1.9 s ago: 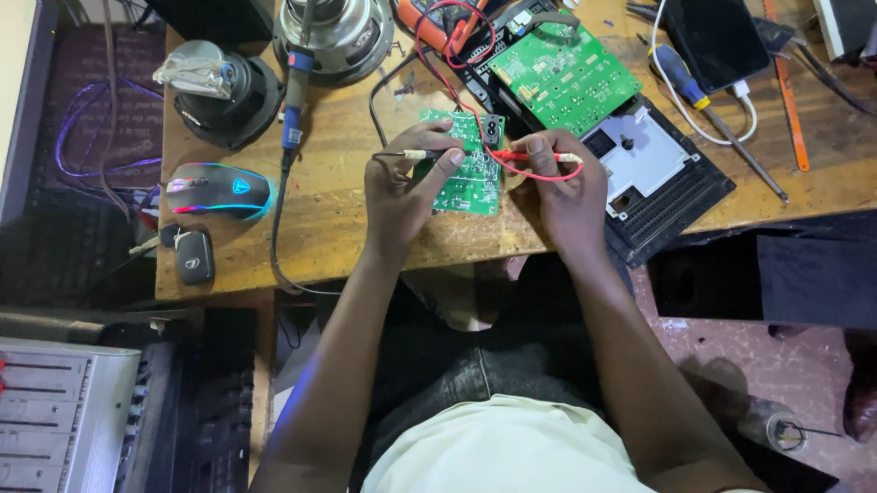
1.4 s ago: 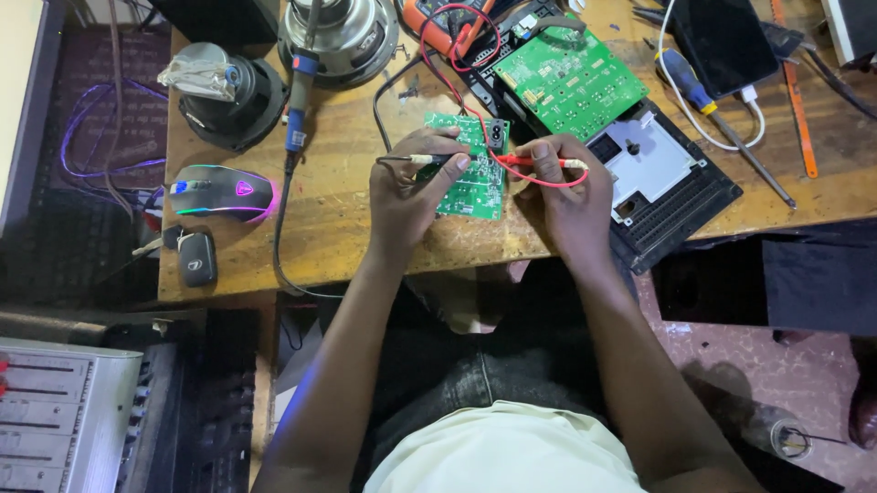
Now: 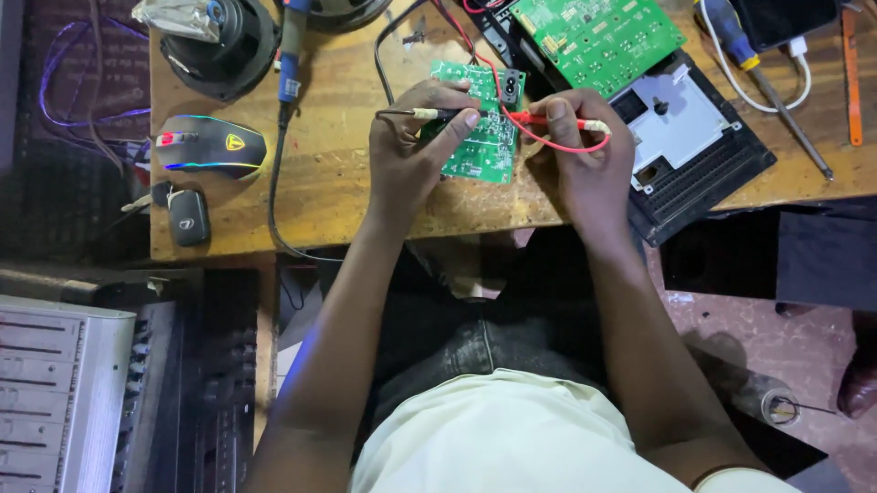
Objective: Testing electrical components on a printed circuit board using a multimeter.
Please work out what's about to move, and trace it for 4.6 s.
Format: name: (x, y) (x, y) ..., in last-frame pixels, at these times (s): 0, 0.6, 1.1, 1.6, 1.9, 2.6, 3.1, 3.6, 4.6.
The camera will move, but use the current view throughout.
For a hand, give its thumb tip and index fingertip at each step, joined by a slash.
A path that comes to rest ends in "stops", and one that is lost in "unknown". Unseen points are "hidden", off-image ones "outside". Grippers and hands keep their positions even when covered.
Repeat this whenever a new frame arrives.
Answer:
red multimeter probe: (554, 122) (558, 123) (537, 126) (529, 129) (526, 128) (531, 129) (526, 131) (525, 129) (515, 124)
black multimeter probe: (444, 114) (437, 111) (436, 107) (441, 105) (440, 105) (438, 104) (433, 102) (418, 94) (422, 98)
left hand: (478, 114)/(480, 112) (470, 108)/(472, 107) (466, 100)/(469, 89) (471, 101)/(472, 88) (470, 103)/(472, 88) (468, 100)/(469, 89) (460, 93)/(465, 88) (446, 80)/(445, 81) (450, 89)/(455, 81)
right hand: (552, 101)/(533, 119) (562, 98)/(545, 115) (527, 125)/(514, 113) (517, 130)/(509, 117) (517, 128)/(507, 117) (522, 127)/(511, 116) (513, 132)/(504, 118) (512, 131)/(505, 110) (511, 132)/(497, 109)

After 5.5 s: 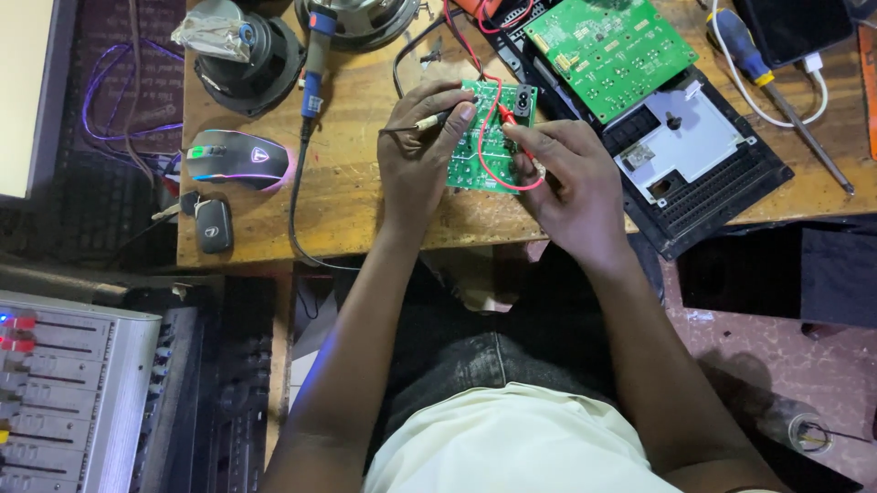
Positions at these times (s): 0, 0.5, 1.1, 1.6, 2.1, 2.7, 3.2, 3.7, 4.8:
red multimeter probe: (518, 137) (518, 138) (520, 138) (518, 135) (517, 137) (519, 137) (519, 136) (520, 136) (552, 139)
right hand: (516, 160)/(508, 126) (513, 160)/(505, 132) (520, 154)/(506, 132) (518, 154)/(505, 126) (519, 154)/(507, 128) (517, 154)/(505, 128) (520, 154)/(508, 127) (521, 153)/(509, 126) (544, 142)/(545, 132)

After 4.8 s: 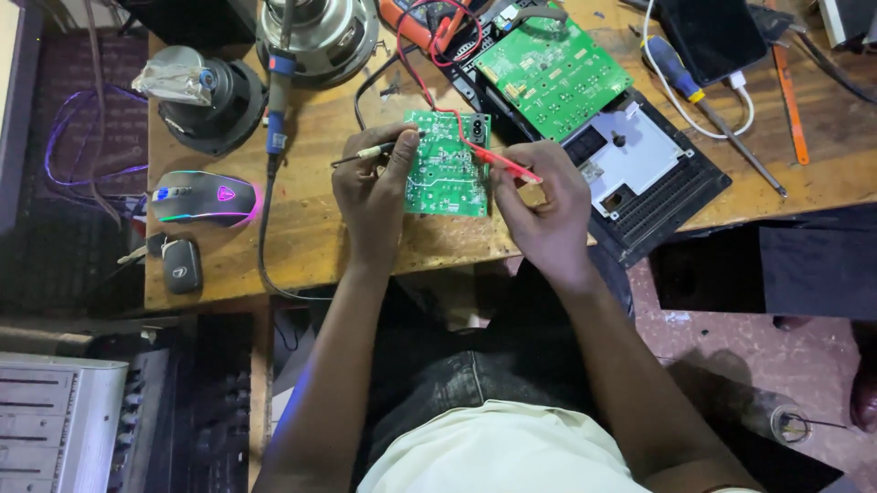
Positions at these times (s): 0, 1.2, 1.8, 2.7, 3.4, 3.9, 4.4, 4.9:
red multimeter probe: (503, 164) (492, 164) (488, 172) stops
black multimeter probe: (388, 148) (416, 159) stops
left hand: (415, 130)/(414, 127) (447, 148)/(445, 145) stops
right hand: (497, 167)/(496, 158) (489, 168)/(481, 156) (480, 178)/(470, 170) stops

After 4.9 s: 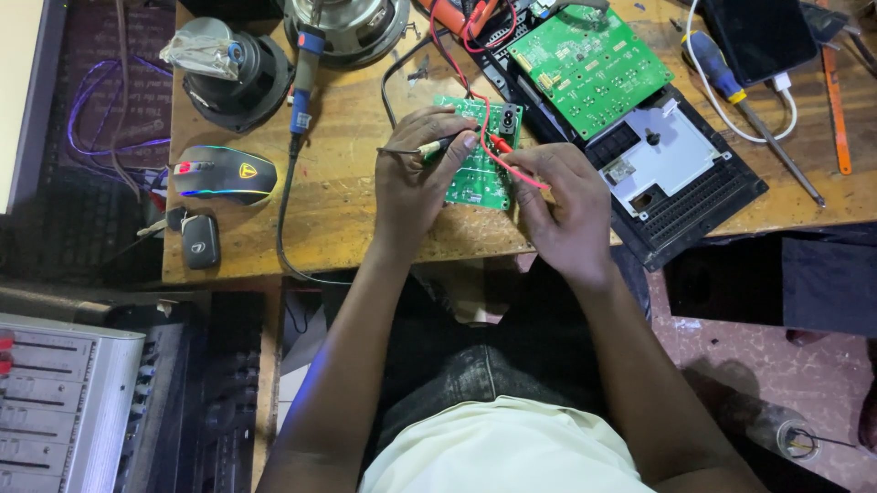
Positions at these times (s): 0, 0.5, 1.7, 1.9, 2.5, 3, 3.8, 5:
red multimeter probe: (517, 160) (518, 160) (554, 96) (535, 64) (523, 63) (517, 67) (518, 65) (545, 124)
right hand: (514, 169)/(502, 159) (519, 169)/(506, 159) (558, 87)/(539, 91) (526, 51)/(516, 61) (514, 47)/(514, 58) (509, 51)/(509, 55) (512, 50)/(517, 60) (524, 113)/(521, 121)

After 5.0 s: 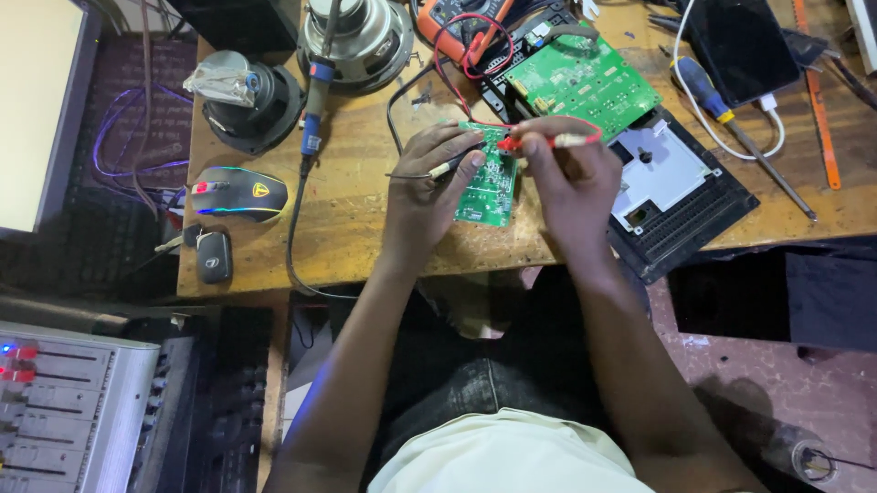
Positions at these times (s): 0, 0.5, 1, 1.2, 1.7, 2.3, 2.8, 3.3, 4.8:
red multimeter probe: (540, 142) (515, 182) stops
right hand: (519, 132)/(517, 139) (512, 188)/(498, 174) (509, 201)/(497, 178) (501, 202)/(492, 176) (515, 197)/(502, 172) (510, 195)/(500, 171) (503, 200)/(494, 175) (508, 196)/(498, 171) (510, 195)/(499, 174)

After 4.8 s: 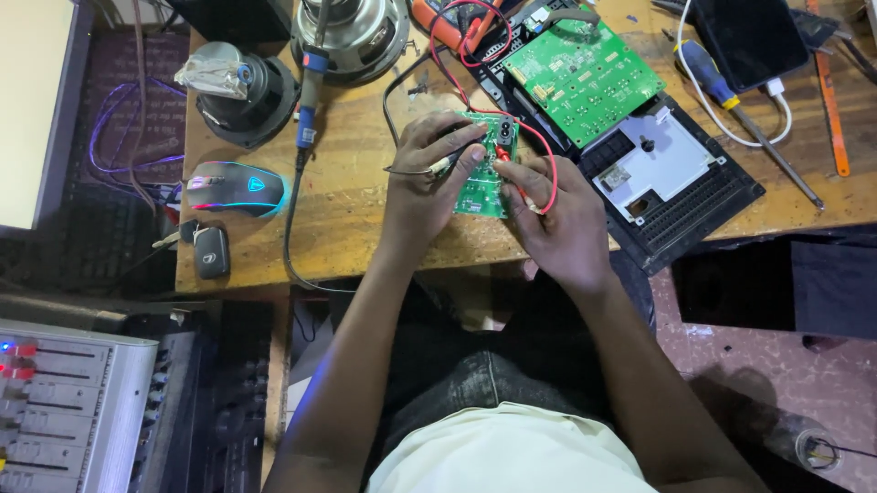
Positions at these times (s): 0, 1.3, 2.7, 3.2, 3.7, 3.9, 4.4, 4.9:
red multimeter probe: (514, 179) (516, 177) (514, 178) (514, 178) (514, 178) (515, 179) (544, 138) (520, 81)
right hand: (508, 187)/(497, 166) (510, 189)/(499, 165) (511, 187)/(498, 165) (509, 187)/(496, 165) (509, 188)/(497, 164) (507, 189)/(498, 166) (529, 146)/(526, 134) (510, 66)/(518, 93)

